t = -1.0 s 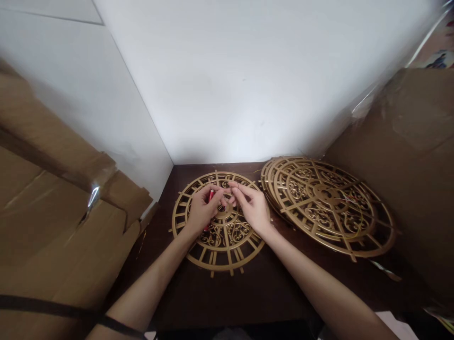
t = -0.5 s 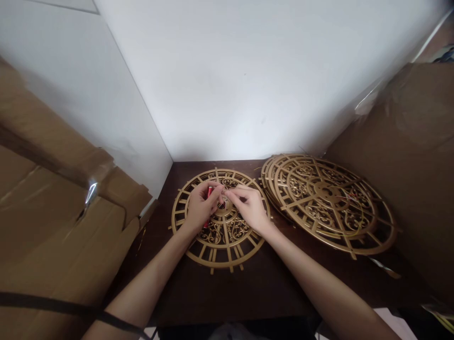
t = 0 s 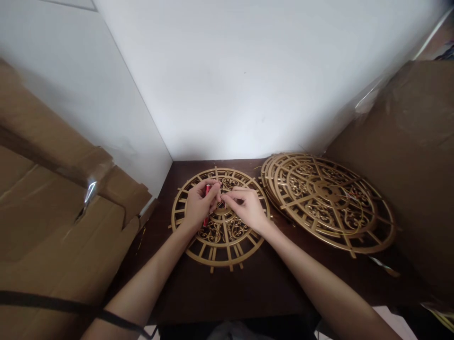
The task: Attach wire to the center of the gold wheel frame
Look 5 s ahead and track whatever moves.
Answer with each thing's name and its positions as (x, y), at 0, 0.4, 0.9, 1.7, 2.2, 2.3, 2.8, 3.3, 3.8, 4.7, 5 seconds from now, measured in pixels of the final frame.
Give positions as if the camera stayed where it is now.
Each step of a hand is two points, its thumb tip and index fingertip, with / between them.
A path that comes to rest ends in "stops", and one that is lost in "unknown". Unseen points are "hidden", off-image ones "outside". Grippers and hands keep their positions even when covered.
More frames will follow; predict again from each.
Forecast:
red pen-shaped tool: (206, 204) (206, 204) (208, 204) (209, 203) (209, 204) (208, 204) (207, 207) (217, 208) (215, 200) (217, 204) (218, 204)
left hand: (220, 185)/(220, 186) (221, 186)/(219, 187) (224, 188)/(222, 189) (226, 191)/(224, 191) (225, 190)/(223, 191) (226, 189)/(222, 192) (215, 186)/(219, 188) (222, 189)/(228, 186) (221, 186)/(225, 180) (228, 189)/(230, 185) (228, 190)/(230, 186)
right hand: (224, 196)/(222, 206) (223, 199)/(223, 208) (225, 196)/(222, 196) (226, 195)/(223, 198) (228, 191)/(227, 194) (230, 190)/(228, 193) (234, 186)/(232, 188) (241, 180)/(238, 181) (235, 185)/(232, 188) stops

